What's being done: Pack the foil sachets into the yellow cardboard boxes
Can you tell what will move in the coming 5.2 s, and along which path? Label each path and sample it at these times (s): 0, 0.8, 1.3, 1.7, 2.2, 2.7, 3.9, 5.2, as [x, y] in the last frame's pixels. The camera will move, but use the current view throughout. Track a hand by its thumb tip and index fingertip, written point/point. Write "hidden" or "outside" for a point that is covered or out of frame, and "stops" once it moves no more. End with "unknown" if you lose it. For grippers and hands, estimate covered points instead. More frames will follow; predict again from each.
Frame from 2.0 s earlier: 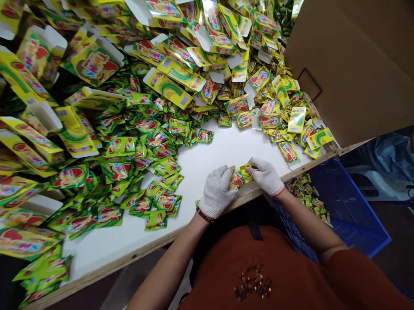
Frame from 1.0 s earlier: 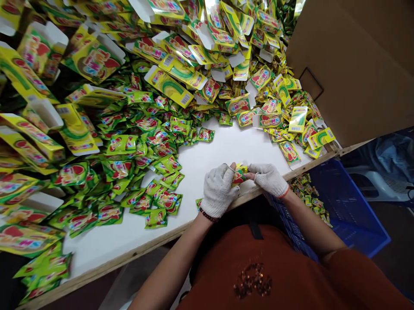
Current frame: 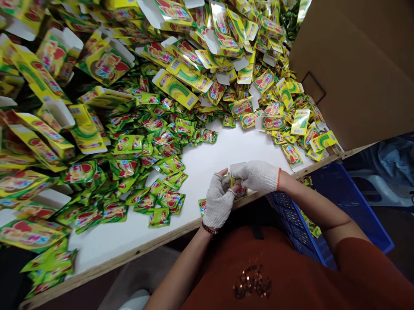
yellow cardboard box: [237, 185] [237, 185] [235, 187] [236, 189] [236, 188] [237, 184] [216, 207] hidden
left hand: [240, 183]/[231, 171] [232, 176]/[229, 169] [228, 176]/[230, 178] [231, 187]/[231, 181] [237, 187]/[231, 179] [239, 182]/[234, 173] [209, 189]/[210, 192] [221, 170]/[220, 165]
right hand: [240, 182]/[234, 183] [240, 173]/[237, 170] [235, 174]/[236, 177] [239, 182]/[235, 181] [239, 182]/[238, 183] [247, 170]/[246, 164] [241, 174]/[243, 170] [299, 200]/[284, 193]

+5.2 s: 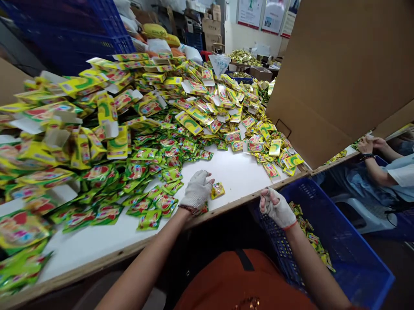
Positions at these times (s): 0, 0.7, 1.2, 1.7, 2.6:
left hand: [212, 179]/[212, 176] [220, 175]/[221, 176] [225, 176]/[225, 172] [225, 172]/[225, 165] [198, 154]/[196, 148]
right hand: [270, 194]/[262, 194] [246, 135]/[248, 131] unknown

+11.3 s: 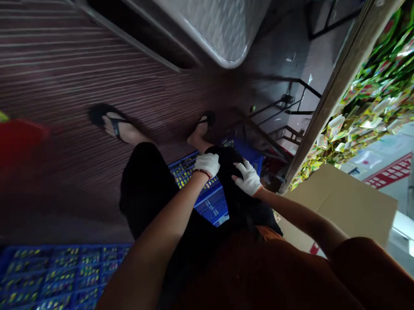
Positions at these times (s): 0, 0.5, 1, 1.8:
right hand: [233, 178]/[234, 165] [228, 176]/[229, 162] [221, 180]/[221, 165] [218, 184]/[219, 168]

